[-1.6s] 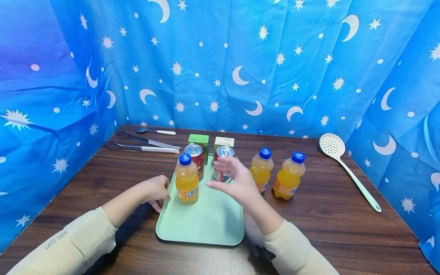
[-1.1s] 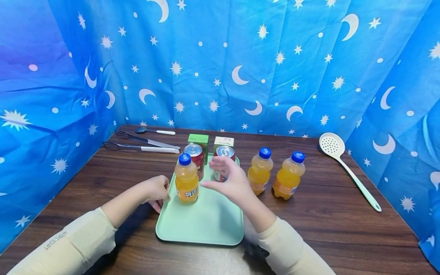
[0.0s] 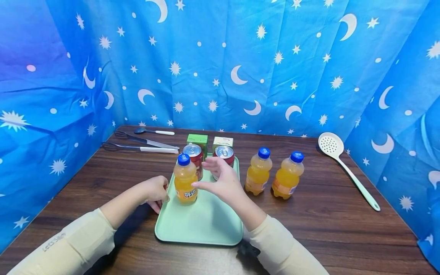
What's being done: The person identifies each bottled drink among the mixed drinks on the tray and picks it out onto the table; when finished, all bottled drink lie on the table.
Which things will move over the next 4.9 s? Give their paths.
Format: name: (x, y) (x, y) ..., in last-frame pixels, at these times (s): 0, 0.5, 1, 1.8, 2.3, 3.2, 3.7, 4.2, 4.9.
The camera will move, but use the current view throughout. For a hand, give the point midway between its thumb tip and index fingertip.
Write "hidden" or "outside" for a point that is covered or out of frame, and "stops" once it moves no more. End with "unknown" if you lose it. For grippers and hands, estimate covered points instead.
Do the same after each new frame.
right hand: (203, 169) (200, 169) (197, 171) (194, 171) (192, 168) (189, 166) (187, 168) stops

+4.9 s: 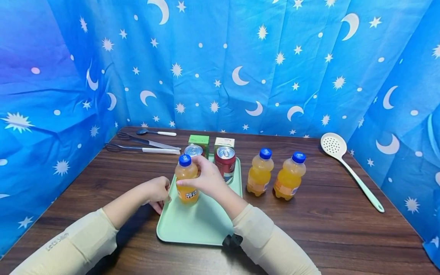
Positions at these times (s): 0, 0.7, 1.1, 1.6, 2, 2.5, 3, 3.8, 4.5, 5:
orange soda bottle with blue cap: (187, 180) (187, 180) (188, 180) (191, 179) (194, 178) (195, 178) (197, 180) (200, 181) (203, 183) (206, 184)
right hand: (186, 169) (186, 169) (186, 168) (189, 167) (193, 165) (195, 166) (196, 167) (199, 169) (202, 170) (205, 171)

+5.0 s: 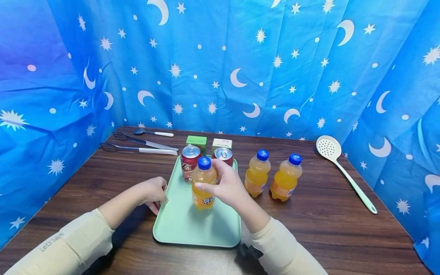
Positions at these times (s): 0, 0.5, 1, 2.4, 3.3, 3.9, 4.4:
orange soda bottle with blue cap: (204, 184) (208, 185) (211, 185) (222, 187) (229, 188) (235, 190) (240, 191)
right hand: (203, 171) (207, 172) (210, 172) (221, 173) (228, 176) (235, 178) (241, 179)

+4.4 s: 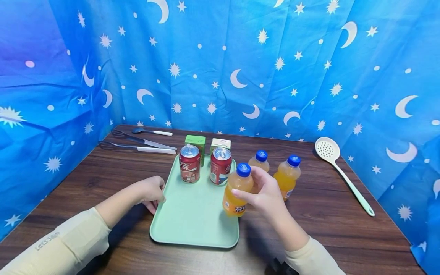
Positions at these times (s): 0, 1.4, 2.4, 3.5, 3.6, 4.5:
orange soda bottle with blue cap: (239, 192) (255, 197) (261, 202) stops
right hand: (239, 179) (256, 184) (264, 189) stops

